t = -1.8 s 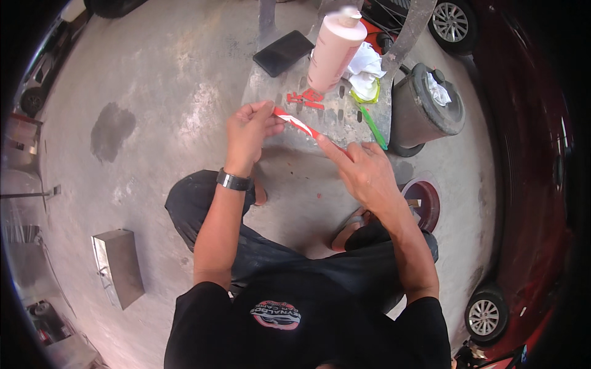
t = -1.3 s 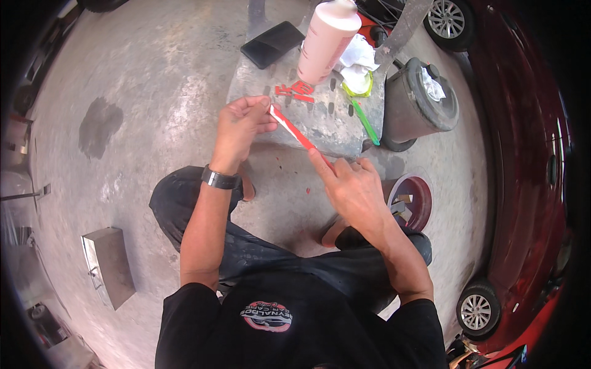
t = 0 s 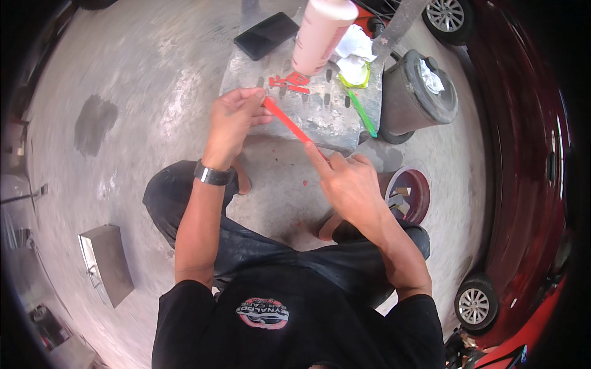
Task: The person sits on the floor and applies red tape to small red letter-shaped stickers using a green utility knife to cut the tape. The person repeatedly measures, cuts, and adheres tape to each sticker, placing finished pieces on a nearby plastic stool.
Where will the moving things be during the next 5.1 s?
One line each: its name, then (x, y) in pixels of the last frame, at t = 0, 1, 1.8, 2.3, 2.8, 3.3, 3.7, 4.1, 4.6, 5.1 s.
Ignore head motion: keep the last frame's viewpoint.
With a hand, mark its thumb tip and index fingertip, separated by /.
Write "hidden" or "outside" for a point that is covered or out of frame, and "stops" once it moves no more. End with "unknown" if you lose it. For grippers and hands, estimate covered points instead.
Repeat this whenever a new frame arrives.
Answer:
roll of red-backed double-sided tape: (299, 134) (295, 134) (299, 129) (300, 137) (299, 131) (285, 127) (304, 148) (290, 136) (284, 137) (289, 155)
left hand: (261, 90)/(265, 94) (259, 89)/(262, 90) (281, 101)/(288, 107) (299, 122)/(292, 107) (300, 122)/(291, 106) (307, 135)/(303, 118) (309, 139)/(302, 121) (299, 128)/(299, 125) (291, 124)/(292, 129) (286, 134)/(287, 136)
right hand: (329, 177)/(312, 145) (323, 174)/(317, 142) (329, 173)/(318, 139) (325, 173)/(318, 140) (331, 171)/(319, 141) (326, 167)/(323, 142) (315, 159)/(319, 149) (307, 150)/(308, 144) (315, 155)/(313, 160) (330, 181)/(333, 186)

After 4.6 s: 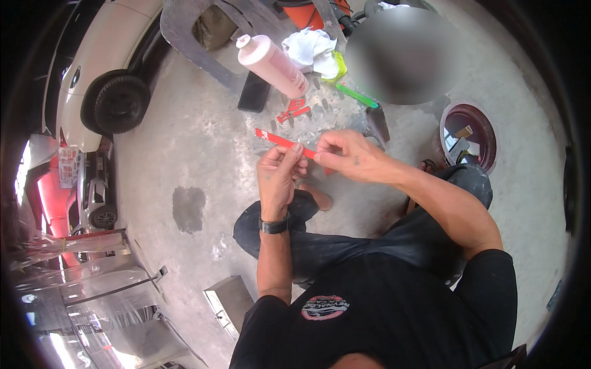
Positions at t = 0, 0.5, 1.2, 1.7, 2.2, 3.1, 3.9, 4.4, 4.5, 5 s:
roll of red-backed double-sided tape: (309, 154) (320, 165) (329, 180) (322, 179) (313, 131) (312, 187) (328, 106) stops
green utility knife: (356, 95) (356, 95) (356, 95) (356, 95) (356, 95) (356, 95) (356, 95) (346, 91) (354, 90) (347, 188)
small chrome letter emblem: hidden hidden hidden hidden hidden hidden hidden (296, 222) (300, 224) (314, 223)
left hand: (293, 146)/(298, 149) (293, 156)/(297, 156) (253, 165)/(258, 164) (328, 187)/(327, 179) (285, 120)/(286, 125) (276, 195)/(275, 197) (277, 214)/(276, 220) (298, 226)/(291, 221) (303, 226)/(296, 221) (317, 226)/(315, 223)
right hand: (318, 159)/(324, 162) (337, 172)/(347, 174) (354, 187)/(363, 185) (338, 183)/(345, 179) (286, 115)/(291, 109) (333, 184)/(325, 172) (343, 119)/(332, 110) (366, 95)/(368, 92) (371, 94)/(372, 89) (358, 194)/(352, 184)

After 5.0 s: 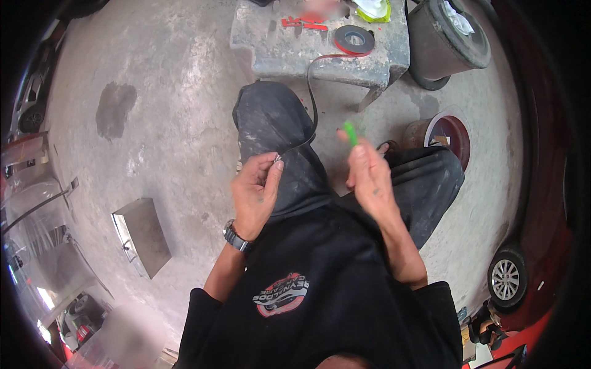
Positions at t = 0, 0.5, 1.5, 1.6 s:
green utility knife: (352, 135) (311, 174) stops
left hand: (280, 165)/(277, 159) (277, 162)/(277, 160) (287, 172)/(285, 168) (287, 173)/(284, 169)
right hand: (353, 147)/(344, 132) (311, 177)/(305, 168) (315, 182)/(311, 160) (315, 184)/(311, 161)

